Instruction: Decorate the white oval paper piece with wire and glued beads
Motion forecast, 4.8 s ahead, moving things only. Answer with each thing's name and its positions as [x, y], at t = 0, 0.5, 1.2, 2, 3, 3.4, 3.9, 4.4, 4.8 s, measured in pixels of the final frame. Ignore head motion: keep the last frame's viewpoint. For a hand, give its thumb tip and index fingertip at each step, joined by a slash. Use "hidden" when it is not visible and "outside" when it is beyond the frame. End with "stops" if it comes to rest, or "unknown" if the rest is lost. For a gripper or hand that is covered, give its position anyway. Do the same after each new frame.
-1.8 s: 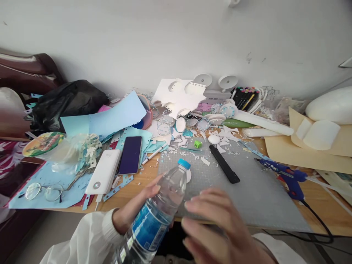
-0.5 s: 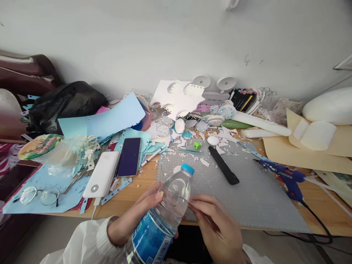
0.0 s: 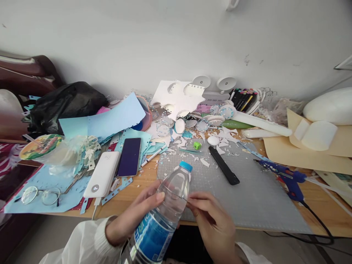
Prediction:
clear water bottle with blue cap: [159, 220] [157, 226] [155, 221] [147, 238] [105, 139] [99, 124] [101, 120] stops
thin silver wire: [176, 195] [174, 199] [172, 205] [157, 230] [254, 192] [247, 184] [192, 163] [182, 164] [181, 167]
left hand: [165, 193]/[175, 186] [176, 215]/[172, 193] [168, 206]/[164, 189] [139, 232]/[176, 219] unknown
right hand: [191, 202]/[186, 206] [187, 191]/[182, 180] [187, 205]/[189, 216] outside/[155, 214] [286, 189]/[257, 177] [271, 184]/[245, 172] [215, 147]/[199, 151] [190, 165]/[186, 155] [192, 159]/[184, 159]

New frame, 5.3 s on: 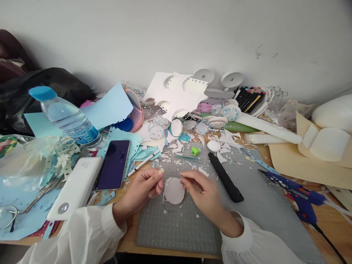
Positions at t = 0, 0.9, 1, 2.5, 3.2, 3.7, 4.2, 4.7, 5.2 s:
thin silver wire: [173, 183] [177, 188] [186, 200] [197, 190] [203, 188] [204, 197] [203, 198] [206, 192] [205, 191]
white oval paper piece: [174, 191] [174, 191] [174, 191] [160, 191] [166, 194] [161, 193] [162, 195] [166, 196] [167, 197]
left hand: [165, 170]/[161, 188] [171, 175]/[171, 197] [170, 175]/[173, 188] [163, 190]/[175, 189] [164, 170]/[181, 185] [162, 168]/[176, 191] [164, 169]/[178, 194] [164, 170]/[185, 192] [166, 172]/[185, 190]
right hand: [183, 181]/[177, 178] [181, 184]/[179, 186] [185, 179]/[184, 180] [185, 176]/[186, 183] [182, 182]/[182, 178] [186, 180]/[185, 185] [188, 180]/[186, 182] [187, 179]/[186, 180] [190, 175]/[187, 176]

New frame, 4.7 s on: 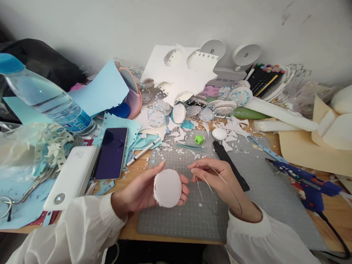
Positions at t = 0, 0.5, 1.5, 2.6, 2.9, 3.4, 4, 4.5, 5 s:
thin silver wire: [212, 183] [210, 182] [190, 198] [184, 182] [190, 183] [199, 170] [201, 158] [199, 160] [197, 160]
white oval paper piece: [167, 188] [169, 189] [170, 186] [167, 176] [169, 178] [169, 175] [169, 178] [167, 174] [166, 176]
left hand: [165, 160]/[188, 183] [167, 162]/[188, 181] [169, 172]/[182, 171] [157, 164]/[171, 158] [158, 168]/[173, 160] [162, 159]/[172, 162] [159, 156]/[179, 159] [154, 160]/[178, 155] [154, 159]/[180, 160]
right hand: [190, 170]/[189, 170] [193, 165]/[190, 166] [198, 167]/[191, 167] [183, 180]/[188, 187] [189, 171]/[191, 180] [191, 185]/[183, 180] [215, 166]/[202, 162] [216, 167]/[201, 168] [210, 171]/[197, 170]

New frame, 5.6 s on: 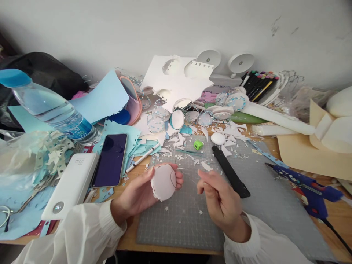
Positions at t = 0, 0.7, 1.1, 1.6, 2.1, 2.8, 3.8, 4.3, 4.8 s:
thin silver wire: [190, 169] [205, 166] [195, 168] [185, 182] [186, 186] [208, 159] hidden hidden hidden
white oval paper piece: [164, 182] [174, 191] [172, 185] [169, 182] [167, 184] [166, 177] [138, 186] [143, 185] [153, 188]
black utility knife: [230, 172] [230, 172] [230, 172] [230, 172] [230, 172] [230, 172] [222, 169] [250, 182] [226, 203]
left hand: [155, 166]/[178, 167] [161, 179]/[184, 174] [161, 175]/[178, 169] [159, 177]/[173, 167] [160, 178]/[172, 169] [157, 163]/[172, 163] [139, 209]/[154, 178] [145, 213]/[155, 181] [154, 203]/[162, 192]
right hand: [206, 185]/[197, 172] [213, 179]/[214, 164] [201, 188]/[190, 180] [192, 195]/[175, 195] [190, 199]/[177, 200] [213, 172]/[208, 169] [219, 171]/[211, 161] [248, 176]/[239, 177] [228, 209]/[214, 200]

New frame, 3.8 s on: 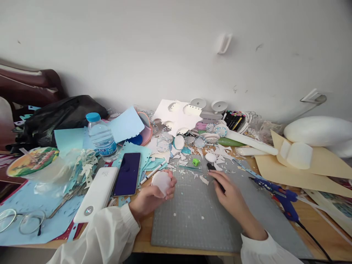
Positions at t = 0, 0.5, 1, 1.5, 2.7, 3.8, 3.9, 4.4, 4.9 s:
white oval paper piece: [161, 183] [162, 185] [167, 190] [172, 192] [173, 198] [175, 198] [174, 199] stops
black utility knife: [216, 177] [236, 186] [219, 196] [205, 204] [197, 203] [203, 197] [197, 205] [195, 207] [195, 208]
left hand: [163, 197]/[171, 178] [164, 205]/[170, 183] [168, 202]/[174, 192] [177, 202]/[180, 183] [170, 207]/[177, 191] [174, 209]/[185, 188] [174, 211]/[183, 190] [175, 206]/[180, 195] [174, 207]/[179, 198]
right hand: [215, 181]/[208, 173] [235, 182]/[230, 186] [221, 202]/[212, 198] [206, 215]/[202, 203] [191, 207]/[200, 209] [195, 201]/[203, 199] [189, 212]/[201, 212] [186, 215]/[195, 214] [186, 216]/[197, 219]

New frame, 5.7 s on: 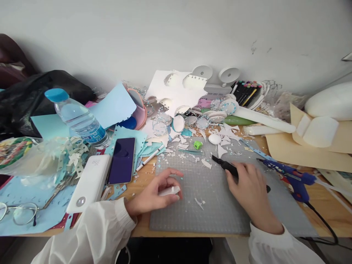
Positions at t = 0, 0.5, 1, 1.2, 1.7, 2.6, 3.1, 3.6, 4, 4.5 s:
thin silver wire: hidden hidden hidden hidden [199, 145] [204, 179] [207, 171] [206, 180] [203, 181] [207, 174]
white oval paper piece: [170, 191] [168, 199] [163, 180] [165, 169] [163, 165] [165, 174] [168, 176] [169, 179] [166, 180] [169, 183]
left hand: [181, 200]/[183, 178] [183, 212]/[186, 193] [166, 165]/[177, 176] [164, 155]/[171, 156] [160, 151]/[170, 154] [166, 159]/[180, 168] [166, 156]/[182, 170] [172, 163]/[184, 176] [170, 163]/[178, 177] [173, 166]/[186, 178]
right hand: [228, 170]/[230, 166] [181, 199]/[177, 207] [214, 152]/[216, 158] [220, 137]/[219, 139] [200, 148]/[197, 148] [189, 164]/[187, 169] [192, 162]/[190, 175] [188, 169]/[188, 181] [188, 168]/[186, 177] [194, 162]/[195, 174]

